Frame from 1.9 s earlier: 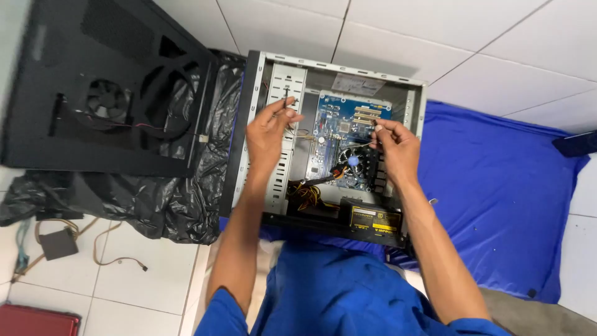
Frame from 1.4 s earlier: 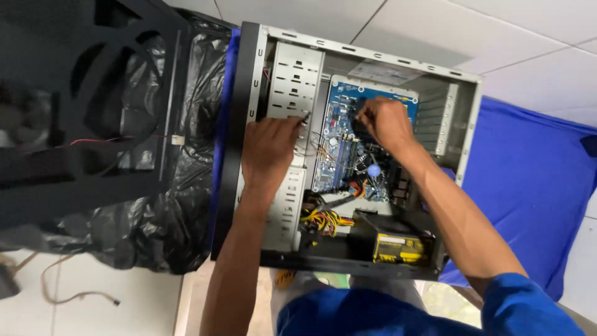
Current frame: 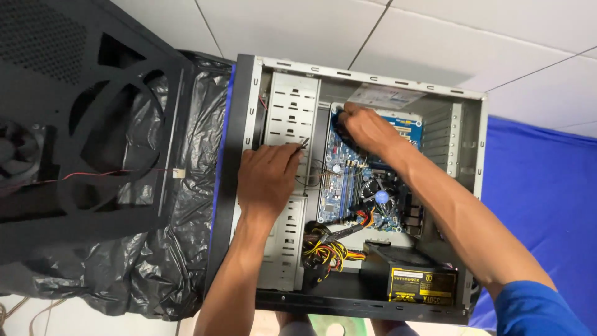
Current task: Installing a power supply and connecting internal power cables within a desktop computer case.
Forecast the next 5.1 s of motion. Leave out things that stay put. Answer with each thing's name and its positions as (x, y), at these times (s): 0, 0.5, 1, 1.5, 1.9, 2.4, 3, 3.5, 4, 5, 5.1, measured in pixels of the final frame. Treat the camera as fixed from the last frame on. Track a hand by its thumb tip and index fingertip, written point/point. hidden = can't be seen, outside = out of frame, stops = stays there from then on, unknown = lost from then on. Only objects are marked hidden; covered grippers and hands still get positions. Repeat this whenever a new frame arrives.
right hand: (346, 135)/(348, 132) (341, 136)/(344, 131) (344, 140)/(345, 136) (339, 134)/(343, 133) (337, 131)/(341, 131) (335, 128)/(337, 130) (340, 128)/(337, 133) (336, 132)/(338, 138) (339, 129)/(340, 137) (333, 133)/(338, 134) (338, 128)/(341, 131)

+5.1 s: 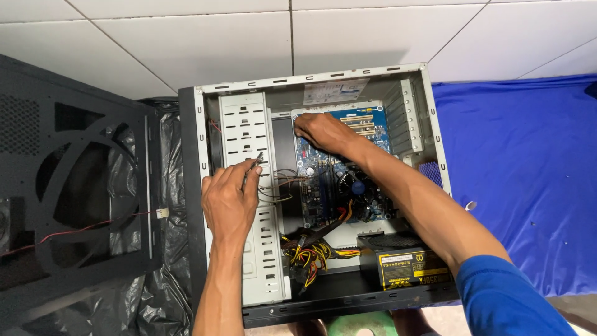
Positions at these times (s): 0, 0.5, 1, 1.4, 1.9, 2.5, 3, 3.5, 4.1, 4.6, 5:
left hand: (258, 168)/(254, 166) (258, 167)/(254, 166) (258, 167)/(256, 166) (272, 172)/(270, 167) (270, 172)/(272, 167) (260, 164)/(260, 152) (263, 164)/(261, 156) (267, 162)/(267, 155) (266, 161)/(263, 154) (267, 161)/(265, 154) (270, 161)/(267, 156)
right hand: (298, 133)/(303, 134) (295, 136)/(301, 138) (299, 140)/(302, 142) (299, 140)/(299, 141) (272, 174)/(269, 169) (282, 149)/(286, 146) (315, 146)/(310, 141) (303, 143)/(301, 142) (300, 140)/(300, 140) (302, 142)/(305, 144) (301, 141)/(305, 139)

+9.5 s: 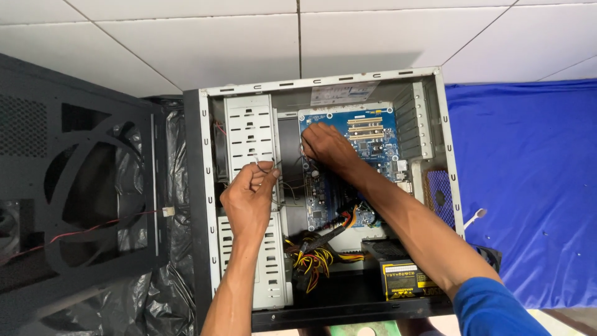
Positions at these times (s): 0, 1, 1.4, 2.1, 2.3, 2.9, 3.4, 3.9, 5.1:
left hand: (274, 170)/(270, 164) (280, 169)/(278, 167) (280, 173)/(278, 169) (284, 175)/(284, 167) (285, 174)/(285, 166) (281, 174)/(278, 159) (283, 175)/(278, 160) (283, 175)/(279, 160) (286, 175)/(284, 165)
right hand: (302, 141)/(310, 142) (291, 166)/(291, 166) (315, 149)/(311, 150) (307, 143)/(304, 142) (310, 141)/(307, 142) (310, 138)/(313, 144) (308, 142)/(311, 144) (309, 144)/(311, 145) (316, 143)/(317, 144)

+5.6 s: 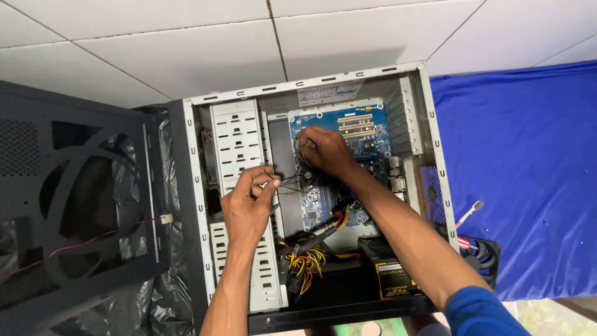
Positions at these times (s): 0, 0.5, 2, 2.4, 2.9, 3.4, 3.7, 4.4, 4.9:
bunch of thin front-panel connector wires: (291, 181) (289, 184) (290, 184) (291, 186) (290, 186) (292, 187) (289, 186) (304, 167) (308, 169)
left hand: (277, 181)/(274, 170) (276, 181)/(270, 170) (274, 180)/(269, 168) (275, 181)/(270, 169) (276, 182)/(271, 171) (274, 180)/(269, 170) (264, 173)/(269, 164) (269, 173)/(280, 166) (286, 161)/(289, 154)
right hand: (302, 145)/(302, 144) (309, 146)/(303, 144) (301, 142)/(306, 142) (298, 144)/(305, 145) (298, 143)/(305, 146) (300, 141)/(304, 145) (312, 145)/(311, 144) (439, 259)/(441, 252) (434, 254)/(434, 249)

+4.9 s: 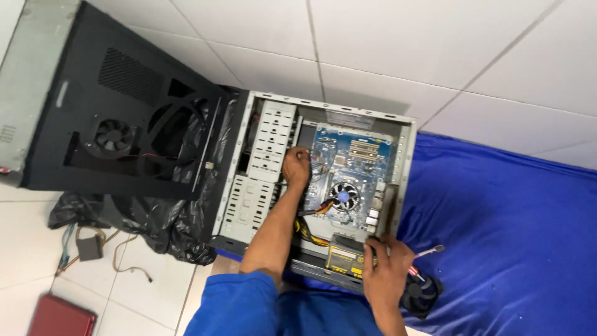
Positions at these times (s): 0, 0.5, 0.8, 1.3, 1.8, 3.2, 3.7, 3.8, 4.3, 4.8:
bunch of thin front-panel connector wires: (316, 166) (319, 165) (319, 163) (325, 161) (331, 161) (302, 192) stops
screwdriver with red-and-white striped handle: (414, 273) (414, 273) (414, 273) (414, 273) (414, 273) (414, 273) (398, 270) (401, 269) (398, 277) (451, 272)
left hand: (304, 154)/(308, 151) (308, 150)/(311, 148) (305, 148)/(308, 146) (313, 151)/(314, 147) (318, 150)/(316, 148) (269, 264)/(273, 243) (279, 259)/(282, 241) (278, 259)/(282, 243) (269, 250)/(274, 236) (264, 244)/(269, 233)
right hand: (366, 245)/(368, 241) (365, 240)/(366, 236) (364, 243)/(369, 238) (362, 243)/(366, 239) (359, 242)/(363, 238) (414, 298)/(425, 292) (393, 271)/(399, 260) (407, 268)/(406, 265) (394, 279)/(395, 267) (454, 279)/(458, 269)

